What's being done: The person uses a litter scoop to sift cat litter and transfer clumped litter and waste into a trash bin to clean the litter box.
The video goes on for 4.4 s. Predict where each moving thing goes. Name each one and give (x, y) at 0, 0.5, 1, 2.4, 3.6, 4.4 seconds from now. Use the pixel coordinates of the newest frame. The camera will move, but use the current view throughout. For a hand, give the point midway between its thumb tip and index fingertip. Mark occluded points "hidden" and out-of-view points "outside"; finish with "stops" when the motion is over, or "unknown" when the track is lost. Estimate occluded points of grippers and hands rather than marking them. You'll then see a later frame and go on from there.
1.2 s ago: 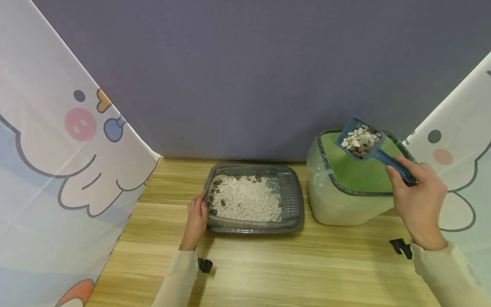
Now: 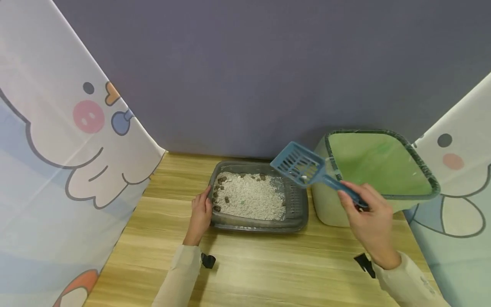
blue slotted litter scoop: (308, 170) (263, 205) (243, 209) (235, 192) (257, 172) (259, 171)
right hand: (345, 190) (278, 207) (256, 214) (247, 195) (277, 181) (284, 181)

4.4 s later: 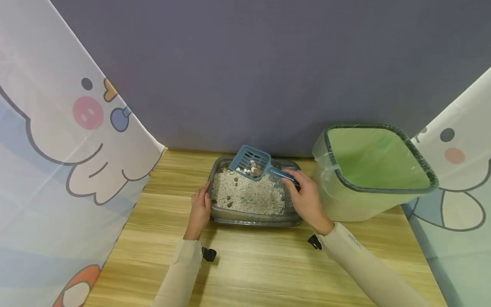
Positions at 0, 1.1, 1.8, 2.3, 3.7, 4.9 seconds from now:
blue slotted litter scoop: (259, 166) (381, 146) (296, 164) (271, 181) (264, 176) (244, 173)
right hand: (283, 177) (425, 165) (328, 186) (284, 186) (279, 174) (258, 171)

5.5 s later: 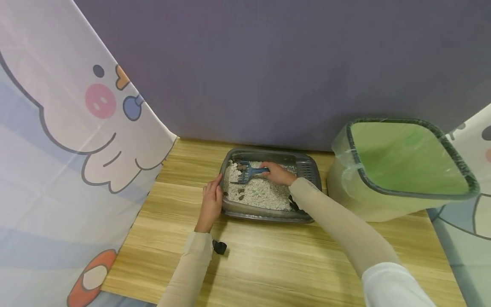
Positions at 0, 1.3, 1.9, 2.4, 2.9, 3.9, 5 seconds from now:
blue slotted litter scoop: (248, 173) (263, 164) (270, 164) (268, 165) (279, 153) (413, 144) (416, 140)
right hand: (260, 172) (290, 171) (294, 171) (295, 171) (310, 164) (460, 165) (466, 169)

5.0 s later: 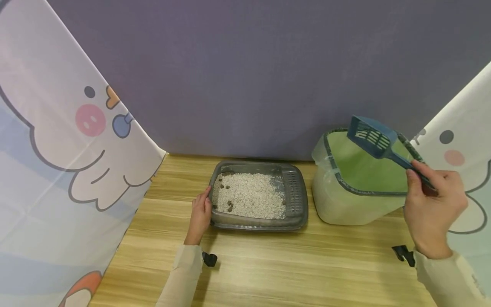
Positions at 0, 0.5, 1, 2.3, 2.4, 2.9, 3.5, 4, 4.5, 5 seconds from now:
blue slotted litter scoop: (381, 143) (289, 174) (259, 203) (236, 201) (235, 201) (235, 202) (241, 184) (251, 169) (261, 161) (262, 162)
right hand: (423, 166) (318, 193) (269, 203) (247, 204) (247, 203) (248, 204) (260, 190) (274, 179) (284, 173) (289, 172)

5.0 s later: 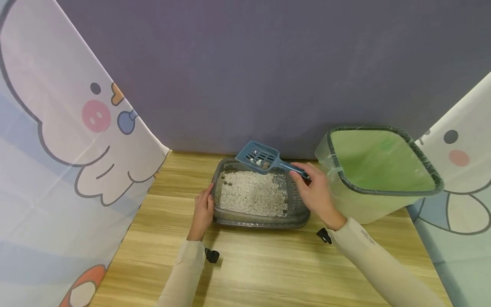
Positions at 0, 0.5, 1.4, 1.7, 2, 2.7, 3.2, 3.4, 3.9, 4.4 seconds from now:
blue slotted litter scoop: (265, 159) (295, 146) (396, 142) (400, 141) (353, 141) (266, 191) (246, 187) (240, 184) (247, 177) (245, 174)
right hand: (292, 170) (329, 160) (434, 162) (438, 162) (392, 166) (281, 194) (257, 189) (251, 188) (262, 177) (261, 169)

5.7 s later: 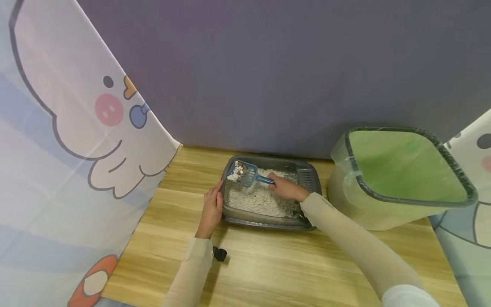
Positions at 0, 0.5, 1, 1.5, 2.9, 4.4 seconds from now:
blue slotted litter scoop: (248, 175) (266, 170) (269, 173) (294, 156) (294, 191) (257, 197)
right hand: (267, 187) (287, 184) (292, 186) (329, 174) (321, 203) (269, 203)

